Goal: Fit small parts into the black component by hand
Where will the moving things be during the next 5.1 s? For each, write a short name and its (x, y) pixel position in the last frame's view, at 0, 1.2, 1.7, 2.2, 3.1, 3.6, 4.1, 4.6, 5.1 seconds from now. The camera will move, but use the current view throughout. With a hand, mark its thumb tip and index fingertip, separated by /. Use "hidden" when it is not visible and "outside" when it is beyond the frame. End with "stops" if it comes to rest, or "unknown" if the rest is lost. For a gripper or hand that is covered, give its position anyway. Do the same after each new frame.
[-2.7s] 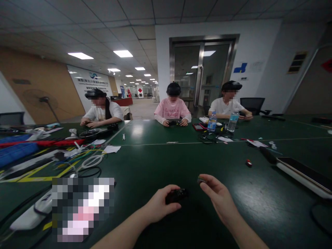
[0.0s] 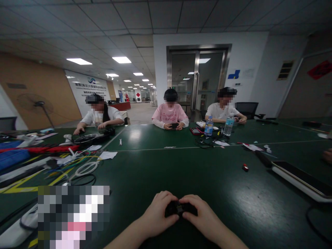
small metallic part: (180, 209) (180, 209) (180, 208) (180, 209) (180, 208) (180, 207) (181, 207) (181, 207) (188, 196)
right hand: (186, 215)/(178, 204) (185, 215)/(178, 205) (186, 214)/(178, 205) (185, 216)/(179, 207) (184, 214)/(179, 206) (183, 213)/(179, 205) (183, 214)/(180, 205) (183, 213)/(180, 205) (189, 199)/(186, 193)

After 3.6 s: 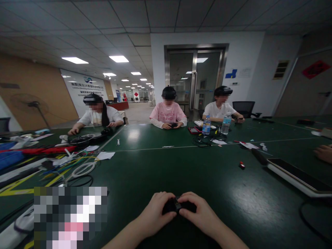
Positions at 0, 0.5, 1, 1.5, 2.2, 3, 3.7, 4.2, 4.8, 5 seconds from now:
small metallic part: (178, 205) (178, 205) (179, 205) (185, 195) (200, 182) (206, 181) (205, 181) (200, 182) (198, 184) (197, 184)
right hand: (181, 212)/(177, 203) (181, 212)/(177, 203) (181, 211)/(178, 204) (187, 198)/(184, 192) (199, 184)/(197, 176) (205, 182)/(203, 177) (204, 183)/(203, 178) (199, 185)/(198, 180) (196, 187)/(196, 181) (196, 188)/(195, 182)

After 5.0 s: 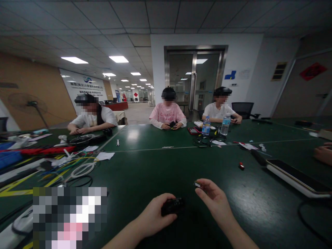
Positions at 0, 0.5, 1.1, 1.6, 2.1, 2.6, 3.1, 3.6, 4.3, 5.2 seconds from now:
small metallic part: (197, 185) (195, 187) (191, 190) (185, 199) (179, 208) (177, 206) (179, 207) (179, 205) hidden hidden
left hand: (174, 219)/(177, 201) (174, 219)/(178, 201) (175, 219)/(177, 202) (175, 219)/(177, 201) (175, 219)/(178, 202) (175, 219)/(178, 202) (174, 218)/(177, 198) (171, 215)/(178, 199) (173, 216)/(180, 210) (172, 216)/(179, 210)
right hand: (195, 189)/(195, 182) (193, 191)/(193, 184) (190, 194)/(189, 187) (185, 202)/(182, 196) (182, 214)/(178, 207) (183, 217)/(176, 210) (184, 215)/(177, 199) (184, 213)/(178, 204) (183, 213)/(179, 210) (183, 213)/(181, 212)

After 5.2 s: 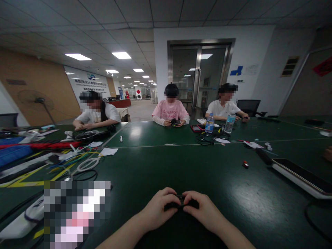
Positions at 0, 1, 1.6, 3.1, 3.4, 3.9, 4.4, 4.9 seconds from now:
left hand: (174, 212)/(181, 206) (174, 212)/(183, 206) (173, 212)/(178, 194) (175, 212)/(178, 195) (175, 212)/(178, 197) stops
right hand: (185, 209)/(183, 207) (185, 209)/(180, 201) (186, 209)/(180, 201) (186, 210)/(180, 199) (186, 210)/(181, 197) (186, 208)/(180, 197) (184, 210)/(178, 200) (183, 210)/(178, 200)

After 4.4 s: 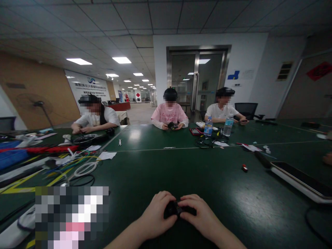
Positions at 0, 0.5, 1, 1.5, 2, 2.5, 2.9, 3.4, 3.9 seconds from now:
small metallic part: (179, 210) (179, 209) (179, 208) (179, 208) (178, 208) (179, 209) (179, 208) (179, 208) (189, 194)
right hand: (183, 216)/(177, 206) (183, 216)/(177, 205) (185, 215)/(179, 201) (183, 214)/(177, 205) (183, 217)/(177, 205) (183, 217)/(177, 206) (183, 217)/(177, 206) (182, 215)/(178, 206) (189, 198)/(186, 192)

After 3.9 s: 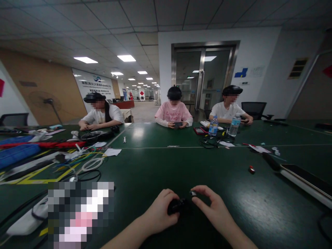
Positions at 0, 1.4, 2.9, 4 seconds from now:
small metallic part: (193, 194) (208, 183) (183, 206) (183, 204)
left hand: (176, 216)/(181, 203) (176, 216)/(182, 201) (177, 217)/(183, 202) (178, 218)/(179, 193)
right hand: (193, 197)/(191, 191) (207, 187)/(206, 180) (186, 212)/(181, 206) (189, 211)/(182, 199)

